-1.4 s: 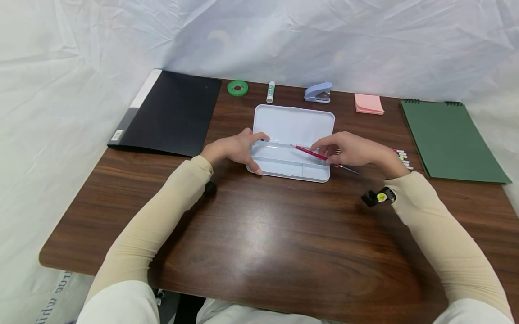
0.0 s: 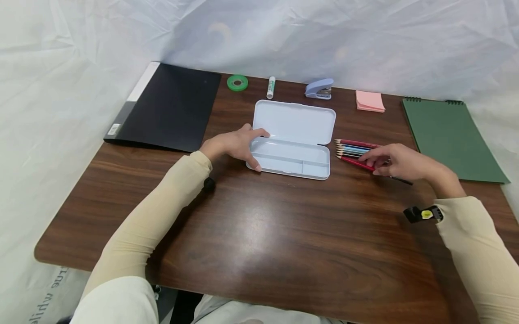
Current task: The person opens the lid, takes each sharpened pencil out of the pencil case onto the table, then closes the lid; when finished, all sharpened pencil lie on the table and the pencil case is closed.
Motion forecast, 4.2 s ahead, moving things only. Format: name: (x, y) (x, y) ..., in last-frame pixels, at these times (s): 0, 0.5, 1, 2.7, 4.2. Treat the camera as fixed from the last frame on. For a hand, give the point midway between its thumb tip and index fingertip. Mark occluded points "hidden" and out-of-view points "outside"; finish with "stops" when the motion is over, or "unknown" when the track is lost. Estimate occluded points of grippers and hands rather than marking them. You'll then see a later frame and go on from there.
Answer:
right hand: (371, 167) (371, 167) (376, 165) (378, 160) (334, 114)

